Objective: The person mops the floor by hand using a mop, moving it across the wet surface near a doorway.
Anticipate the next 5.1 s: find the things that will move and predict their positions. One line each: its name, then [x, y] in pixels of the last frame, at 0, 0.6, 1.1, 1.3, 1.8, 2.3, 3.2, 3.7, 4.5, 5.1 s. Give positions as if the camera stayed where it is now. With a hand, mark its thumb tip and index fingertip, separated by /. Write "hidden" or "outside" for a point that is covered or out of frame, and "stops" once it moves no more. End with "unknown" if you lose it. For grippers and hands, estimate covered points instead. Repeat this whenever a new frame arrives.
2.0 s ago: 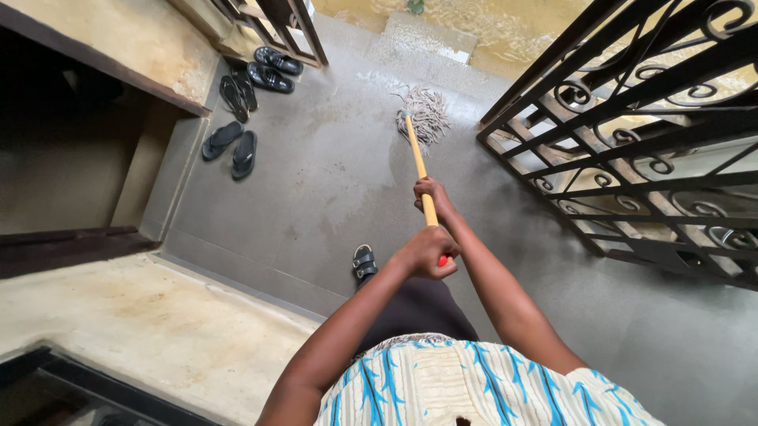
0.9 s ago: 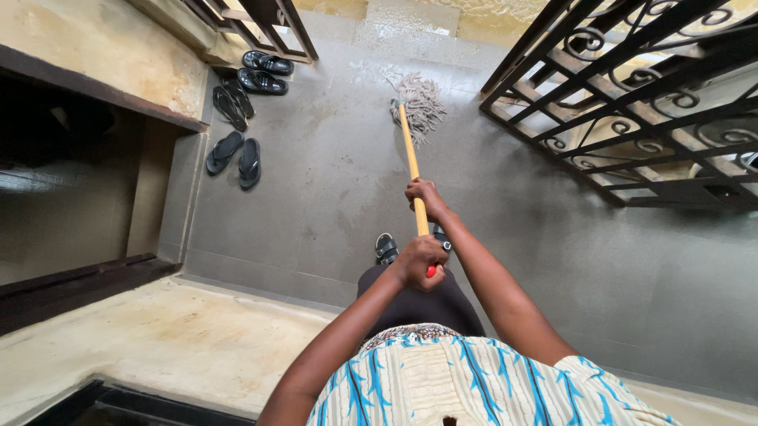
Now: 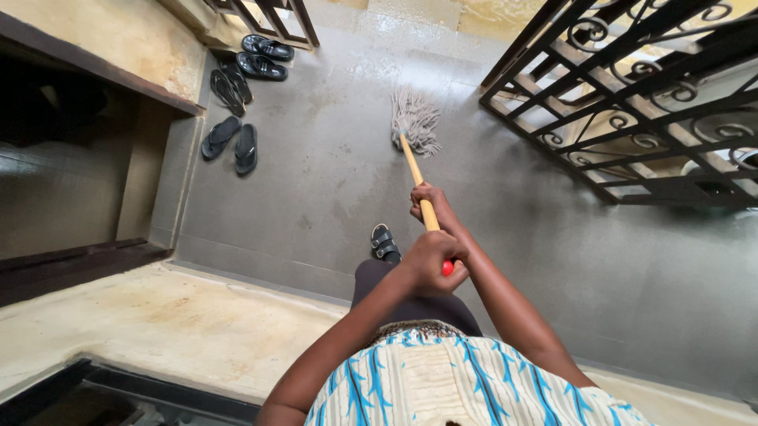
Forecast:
string mop with yellow handle: [416, 170] [424, 185] [423, 170] [428, 170] [427, 186] [421, 171] [431, 192] [418, 180] [426, 205] [418, 173]
left hand: [460, 267]/[458, 265] [480, 287]/[475, 285] [475, 264]/[469, 266] [489, 254]/[476, 258] [483, 282]/[468, 284] [468, 288]/[460, 289] [493, 292]/[477, 291] [456, 288]/[448, 286] [476, 315]/[464, 314] [460, 284]/[451, 284]
right hand: [414, 205]/[415, 205] [422, 219]/[428, 223] [422, 204]/[427, 203] [426, 201]/[428, 199] [423, 222]/[429, 219] [426, 220]/[428, 214] [428, 226]/[433, 224] [414, 221]/[419, 216] [422, 241]/[427, 242] [416, 219]/[421, 216]

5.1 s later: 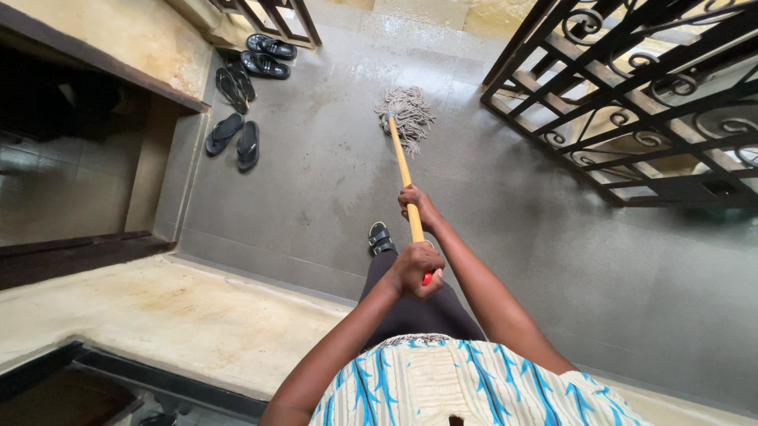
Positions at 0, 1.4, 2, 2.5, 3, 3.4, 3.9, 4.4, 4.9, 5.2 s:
string mop with yellow handle: [403, 166] [404, 172] [394, 151] [390, 147] [383, 126] [375, 107] [370, 119] [371, 106] [362, 100] [356, 107]
left hand: [438, 276]/[429, 276] [457, 271]/[442, 272] [428, 251]/[420, 249] [415, 243]/[411, 241] [396, 228]/[390, 226] [387, 174]/[380, 177] [377, 186]/[370, 196] [378, 207]/[376, 205] [357, 175]/[359, 175] [331, 176]/[328, 175]
right hand: [404, 214]/[409, 210] [406, 199]/[414, 204] [391, 190]/[404, 185] [377, 184]/[397, 187] [376, 172]/[389, 172] [358, 146]/[379, 149] [356, 157]/[374, 165] [364, 160]/[379, 159] [355, 140]/[367, 144] [348, 147]/[358, 150]

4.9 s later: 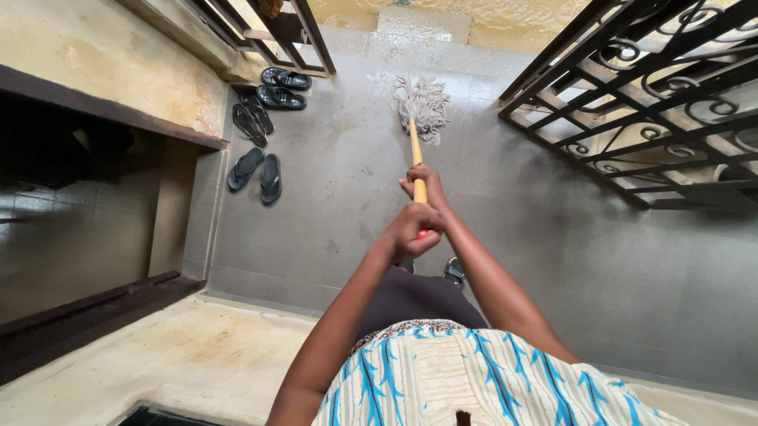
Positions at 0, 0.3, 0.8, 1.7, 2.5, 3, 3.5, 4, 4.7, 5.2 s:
string mop with yellow handle: [417, 151] [412, 159] [417, 161] [436, 145] [436, 145] [466, 126] [479, 129] [481, 105] [481, 112] [502, 102]
left hand: [433, 237]/[432, 235] [411, 243]/[404, 240] [430, 250]/[419, 250] [440, 237]/[434, 235] [433, 224]/[420, 231] [498, 209]/[491, 206] [517, 221]/[508, 217] [501, 195]/[493, 191] [478, 178]/[465, 183] [520, 181]/[511, 179]
right hand: [402, 183]/[415, 186] [395, 190]/[405, 192] [403, 195]/[414, 197] [419, 187]/[428, 188] [413, 189]/[422, 188] [450, 166]/[461, 167] [462, 169]/[472, 172] [461, 149]/[469, 149] [445, 157]/[454, 155] [478, 148]/[486, 145]

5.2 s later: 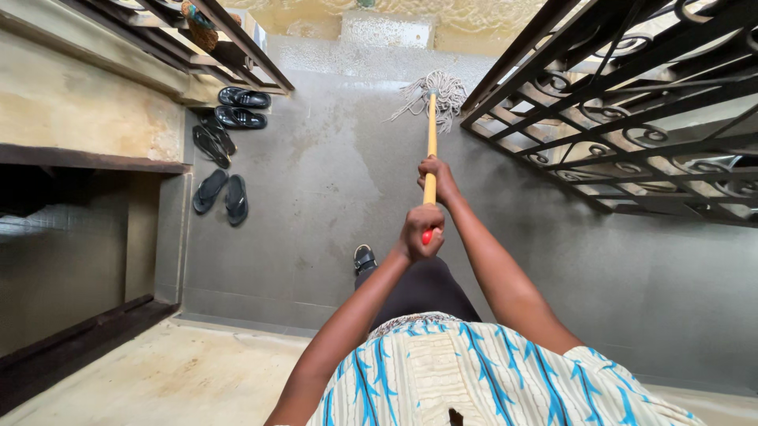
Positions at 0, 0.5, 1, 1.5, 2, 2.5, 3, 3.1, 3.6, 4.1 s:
string mop with yellow handle: [432, 143] [419, 155] [382, 162] [374, 152] [363, 164] [350, 153] [340, 131] [341, 136] [361, 184] [336, 179]
left hand: [440, 233]/[433, 231] [441, 241]/[435, 240] [420, 243]/[412, 245] [399, 253]/[396, 251] [402, 255]/[394, 258] [395, 230]/[388, 231] [384, 208]/[375, 209] [384, 215]/[377, 216] [398, 291]/[392, 291] [347, 284]/[342, 283]
right hand: [421, 180]/[429, 178] [412, 189]/[420, 188] [382, 195]/[390, 193] [378, 195]/[382, 192] [371, 204]/[381, 200] [359, 183]/[371, 186] [352, 167]/[358, 164] [351, 172]/[358, 171] [372, 229]/[376, 225] [343, 217]/[346, 215]

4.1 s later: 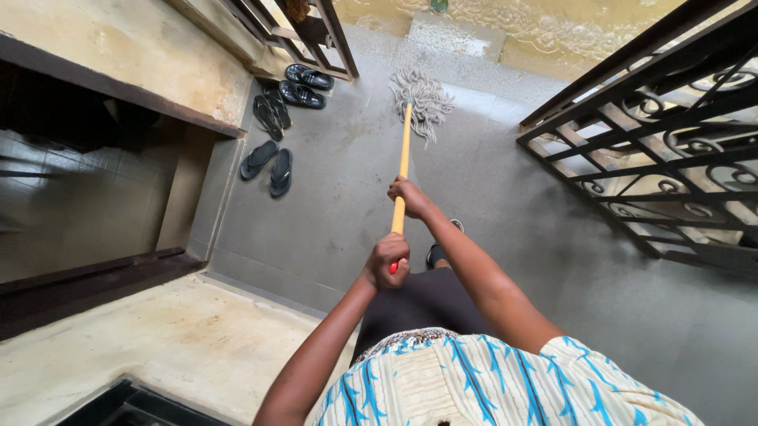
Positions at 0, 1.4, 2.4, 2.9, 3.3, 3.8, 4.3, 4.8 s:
string mop with yellow handle: [404, 160] [397, 202] [406, 215] [421, 246] [417, 229] [426, 254] [419, 260] [409, 248]
left hand: [404, 263]/[399, 260] [427, 311]/[421, 305] [441, 324]/[431, 321] [472, 360]/[460, 357] [463, 341]/[458, 339] [485, 370]/[475, 367] [468, 375]/[468, 367] [441, 361]/[434, 359]
right hand: [395, 202]/[400, 201] [401, 238]/[406, 237] [407, 246]/[413, 246] [425, 272]/[431, 271] [425, 262]/[428, 257] [435, 279]/[438, 278] [426, 285]/[431, 284] [411, 278]/[417, 276]

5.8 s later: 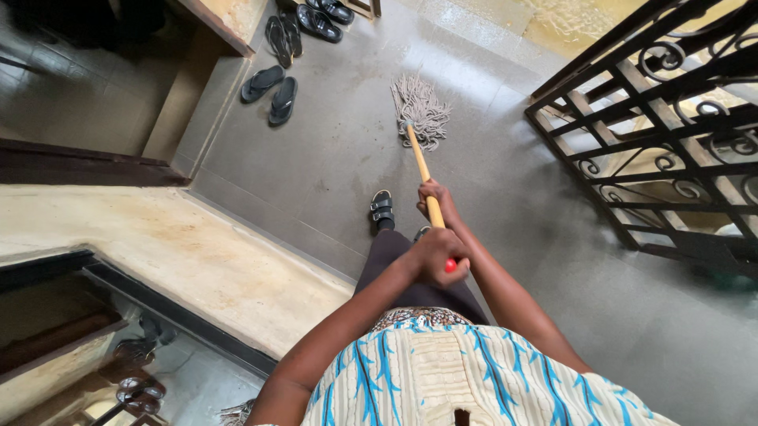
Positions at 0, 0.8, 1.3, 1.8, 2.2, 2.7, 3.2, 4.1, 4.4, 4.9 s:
string mop with yellow handle: [423, 166] [425, 171] [424, 182] [421, 164] [419, 159] [422, 177] [411, 161] [401, 174] [402, 188] [399, 189]
left hand: [466, 265]/[455, 266] [467, 273]/[456, 273] [472, 283]/[458, 282] [470, 273]/[458, 272] [469, 265]/[458, 263] [488, 288]/[484, 283] [463, 248]/[451, 248] [414, 274]/[410, 271] [416, 288]/[406, 283] [406, 282]/[393, 278]
right hand: [421, 202]/[429, 201] [423, 206]/[430, 206] [422, 217]/[430, 217] [423, 207]/[430, 204] [420, 199]/[427, 198] [426, 217]/[434, 218] [411, 194]/[420, 192] [396, 211]/[402, 208] [394, 215]/[405, 220] [390, 214]/[399, 218]

